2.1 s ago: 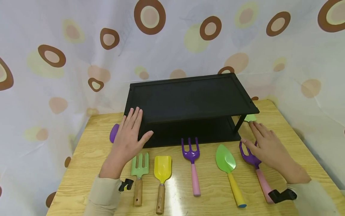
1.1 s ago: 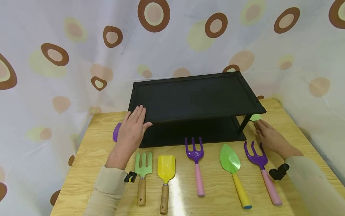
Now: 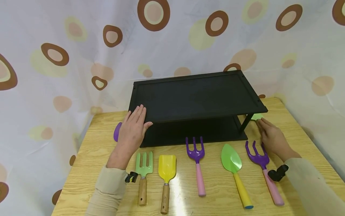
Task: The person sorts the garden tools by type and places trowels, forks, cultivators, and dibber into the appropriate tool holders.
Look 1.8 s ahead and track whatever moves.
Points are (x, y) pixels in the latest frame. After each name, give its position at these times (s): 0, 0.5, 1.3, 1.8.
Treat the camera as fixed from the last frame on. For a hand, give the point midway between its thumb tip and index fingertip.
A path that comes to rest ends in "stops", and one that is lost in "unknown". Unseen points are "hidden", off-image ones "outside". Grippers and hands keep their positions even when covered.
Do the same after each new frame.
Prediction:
light green trowel with wooden handle: (258, 118) (260, 116) (268, 100) (264, 89)
right hand: (260, 123) (263, 121) (270, 109) (270, 100)

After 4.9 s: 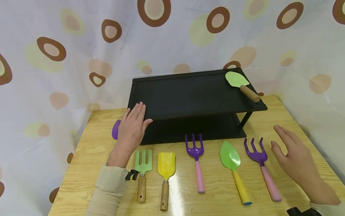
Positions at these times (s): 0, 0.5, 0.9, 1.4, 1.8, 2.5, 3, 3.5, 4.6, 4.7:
purple bent-prong cultivator with pink handle: (263, 166) (263, 166) (263, 166) (261, 164) (262, 163) (262, 161) (253, 154) (246, 145) (234, 125) (233, 124)
right hand: (273, 132) (271, 152) (264, 164) (261, 170) (263, 171) (264, 168) (258, 163) (252, 154) (238, 135) (237, 134)

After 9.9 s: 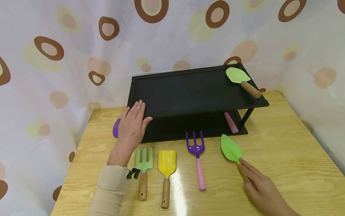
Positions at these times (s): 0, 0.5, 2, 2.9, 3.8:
green trowel with yellow handle: (238, 161) (242, 150) (247, 140) (234, 112) (224, 92)
right hand: (244, 167) (249, 159) (258, 149) (243, 120) (229, 99)

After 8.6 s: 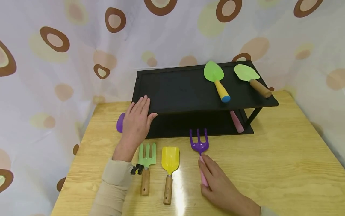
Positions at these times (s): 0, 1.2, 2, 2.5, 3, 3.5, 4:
purple garden fork with pink handle: (201, 154) (204, 150) (212, 138) (214, 128) (212, 117) (209, 115) (206, 112)
right hand: (203, 168) (210, 158) (217, 148) (218, 138) (215, 127) (210, 120) (207, 119)

